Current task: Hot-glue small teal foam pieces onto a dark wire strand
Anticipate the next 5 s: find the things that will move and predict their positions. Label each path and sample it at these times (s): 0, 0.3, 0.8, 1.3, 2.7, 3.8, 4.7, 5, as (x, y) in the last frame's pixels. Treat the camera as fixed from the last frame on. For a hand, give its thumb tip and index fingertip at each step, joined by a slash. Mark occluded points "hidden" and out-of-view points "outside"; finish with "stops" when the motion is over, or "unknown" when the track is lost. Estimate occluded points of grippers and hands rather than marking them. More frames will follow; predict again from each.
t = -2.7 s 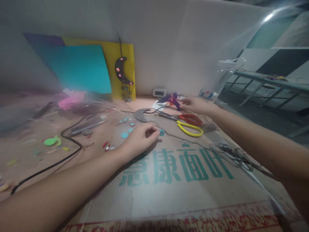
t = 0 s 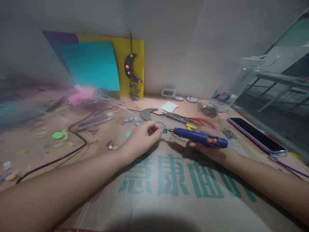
blue hot glue gun: (201, 138) (202, 139) (201, 138) (201, 138) (201, 137) (222, 110) (178, 99) (180, 100)
teal foam flower on a dark strand: (165, 130) (165, 131) (165, 131) (165, 131) (165, 131) (165, 132) (159, 120) (163, 125)
left hand: (161, 130)/(160, 135) (161, 131)/(160, 135) (161, 131)/(162, 134) (161, 131)/(162, 135) (161, 131)/(162, 134) (163, 132)/(162, 137) (155, 121)/(155, 125) (160, 124)/(159, 128)

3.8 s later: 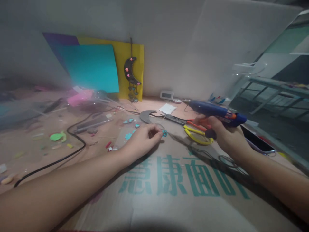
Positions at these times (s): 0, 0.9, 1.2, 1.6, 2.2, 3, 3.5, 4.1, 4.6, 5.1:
blue hot glue gun: (217, 113) (176, 101) stops
teal foam flower on a dark strand: (165, 133) (158, 122) (162, 127) (164, 129) (166, 132) (164, 134) (165, 129) (160, 127) (161, 128) (162, 129)
left hand: (162, 133)/(161, 138) (155, 123)/(154, 127) (159, 126)/(158, 130) (162, 130)/(161, 134) (164, 133)/(164, 134) (163, 134)/(161, 137) (163, 132)/(165, 133) (159, 126)/(157, 132) (159, 126)/(160, 130) (161, 128)/(162, 133)
right hand: (207, 120)/(198, 121) (180, 107)/(182, 105) (174, 120)/(173, 124) (168, 133)/(165, 133) (169, 133)/(167, 135) (167, 135)/(166, 137) (169, 130)/(168, 134) (170, 135)/(171, 126) (171, 133)/(170, 134) (171, 133)/(171, 136)

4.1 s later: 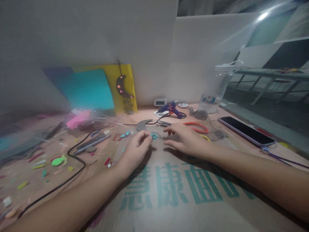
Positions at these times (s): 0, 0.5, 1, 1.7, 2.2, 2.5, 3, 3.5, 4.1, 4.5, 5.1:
teal foam flower on a dark strand: (154, 137) (156, 137) (157, 138) (159, 141) (157, 138) (157, 138) (160, 139) (160, 141) (161, 150) stops
left hand: (153, 136)/(152, 141) (153, 136)/(155, 139) (155, 137)/(157, 142) (156, 139)/(156, 145) (153, 137)/(155, 141) (154, 137)/(155, 142) (157, 139)/(156, 144) (157, 140)/(156, 146) (155, 147)/(155, 147) (155, 144)/(157, 142) (160, 144)/(163, 148)
right hand: (165, 142)/(165, 133) (167, 141)/(167, 141) (167, 141)/(167, 143) (189, 124)/(186, 123) unknown

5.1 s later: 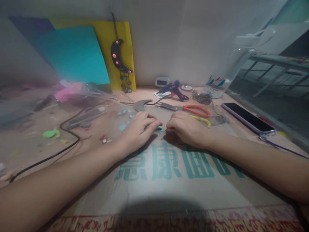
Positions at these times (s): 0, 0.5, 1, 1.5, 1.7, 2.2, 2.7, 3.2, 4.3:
left hand: (159, 123)/(161, 128) (164, 133)/(161, 135) (165, 136)/(160, 132) (164, 132)/(162, 128) (164, 132)/(162, 129) (164, 133)/(161, 127) (157, 122)/(156, 124) (150, 116)/(151, 114) (162, 130)/(163, 127)
right hand: (168, 130)/(168, 131) (167, 133)/(162, 131) (168, 131)/(165, 132) (167, 129)/(166, 129) (168, 130)/(163, 129) (167, 129)/(166, 131) (167, 132)/(166, 132) (171, 120)/(169, 121) (167, 128)/(166, 129)

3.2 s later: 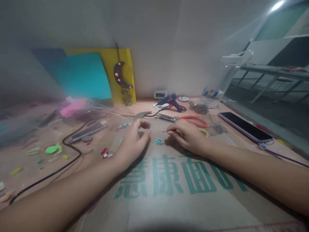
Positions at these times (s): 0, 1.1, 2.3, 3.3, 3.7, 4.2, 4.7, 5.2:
left hand: (150, 129)/(150, 126) (161, 142)/(163, 139) (158, 137)/(158, 140) (166, 148)/(172, 136) (169, 155)/(174, 154) (153, 129)/(155, 131) (162, 140)/(160, 143) (162, 138)/(159, 141)
right hand: (169, 132)/(168, 132) (166, 140)/(166, 141) (166, 142)/(164, 142) (166, 153)/(163, 153) (164, 160)/(165, 161) (168, 140)/(164, 141) (169, 136)/(165, 136) (163, 139)/(158, 128)

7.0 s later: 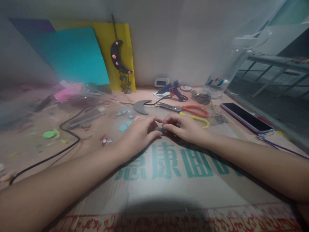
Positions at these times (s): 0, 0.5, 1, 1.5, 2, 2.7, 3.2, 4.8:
teal foam flower on a dark strand: (160, 130) (162, 123) (163, 122) (161, 123) (159, 124) (162, 127) (161, 129) (155, 117)
left hand: (161, 132)/(162, 123) (160, 129)/(161, 125) (159, 124)/(157, 130) (159, 125)/(157, 131) (159, 126)/(157, 131) (158, 128)/(158, 131) (159, 130)/(159, 133) (155, 119)/(154, 122)
right hand: (164, 126)/(164, 128) (165, 121)/(166, 125) (166, 120)/(164, 124) (165, 122)/(164, 126) (170, 113)/(169, 115) (169, 119)/(165, 120) (166, 124)/(165, 125) (178, 96)/(178, 93)

